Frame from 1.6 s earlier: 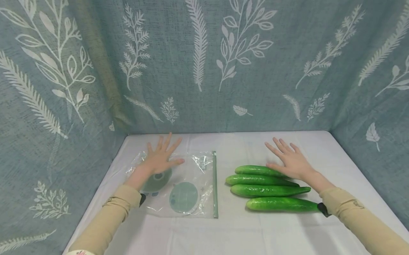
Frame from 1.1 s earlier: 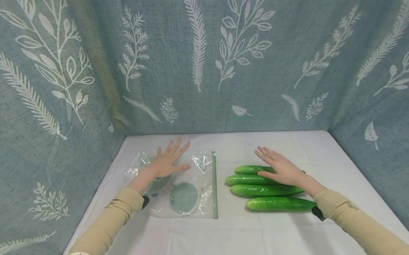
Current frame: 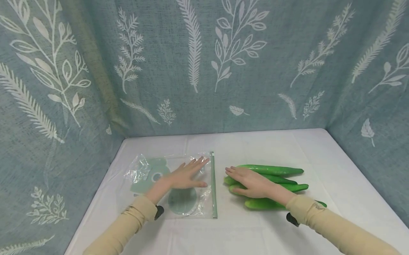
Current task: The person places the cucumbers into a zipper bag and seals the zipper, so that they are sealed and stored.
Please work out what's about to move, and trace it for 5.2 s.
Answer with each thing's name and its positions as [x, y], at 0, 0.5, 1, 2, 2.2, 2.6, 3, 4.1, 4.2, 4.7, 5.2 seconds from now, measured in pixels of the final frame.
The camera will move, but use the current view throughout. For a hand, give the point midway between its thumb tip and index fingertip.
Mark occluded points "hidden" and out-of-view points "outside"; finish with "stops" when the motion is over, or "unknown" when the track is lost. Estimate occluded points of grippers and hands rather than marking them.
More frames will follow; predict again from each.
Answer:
left hand: [200, 169] [205, 178] [205, 180] [204, 183] [203, 182] [199, 177] [195, 173] [189, 170] stops
right hand: [220, 179] [212, 186] [210, 187] [207, 189] [207, 189] [207, 189] [207, 189] [212, 190] stops

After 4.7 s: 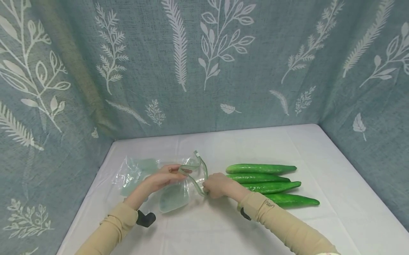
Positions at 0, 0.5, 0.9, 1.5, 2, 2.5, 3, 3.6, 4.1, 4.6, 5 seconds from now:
right hand: [204, 191] [203, 192] [199, 187] [205, 174] [221, 168] [245, 157] [270, 152] [278, 163] [278, 167] stops

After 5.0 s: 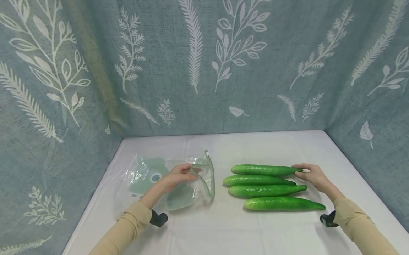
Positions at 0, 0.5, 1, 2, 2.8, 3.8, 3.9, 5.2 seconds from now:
green cucumber: [267, 170] [267, 169] [268, 166] [269, 155] [255, 163] [240, 175] [238, 176] [221, 181]
right hand: [282, 169] [283, 165] [283, 164] [286, 153] [275, 157] [257, 165] [256, 166] [237, 170]

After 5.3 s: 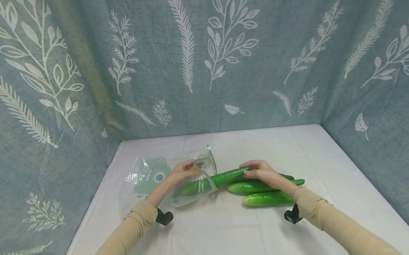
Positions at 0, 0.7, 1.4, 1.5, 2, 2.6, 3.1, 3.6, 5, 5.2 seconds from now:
green cucumber: [215, 181] [203, 187] [190, 191] [189, 191] [184, 193] [182, 193] stops
right hand: [233, 170] [221, 176] [207, 184] [206, 184] [202, 187] [203, 186] [203, 185] [204, 184] [226, 174] [233, 171]

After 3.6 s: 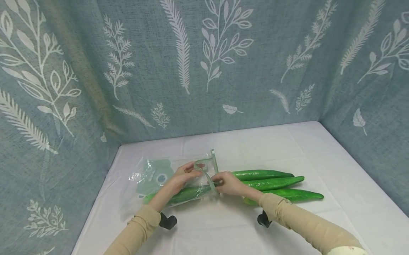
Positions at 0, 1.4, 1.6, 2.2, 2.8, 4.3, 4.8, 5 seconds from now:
right hand: [204, 184] [226, 174] [232, 171] [256, 160] [272, 162] [280, 179] stops

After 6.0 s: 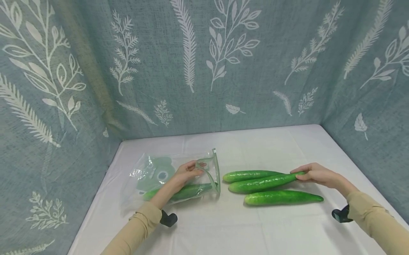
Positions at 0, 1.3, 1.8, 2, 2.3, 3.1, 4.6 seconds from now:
green cucumber: [266, 183] [261, 165] [256, 160] [254, 160] [249, 162] [235, 168] [213, 174]
left hand: [196, 166] [196, 165] [195, 164] [195, 164] [195, 163] [192, 162] [189, 160]
right hand: [281, 174] [279, 158] [274, 153] [272, 152] [267, 154] [252, 158] [231, 163]

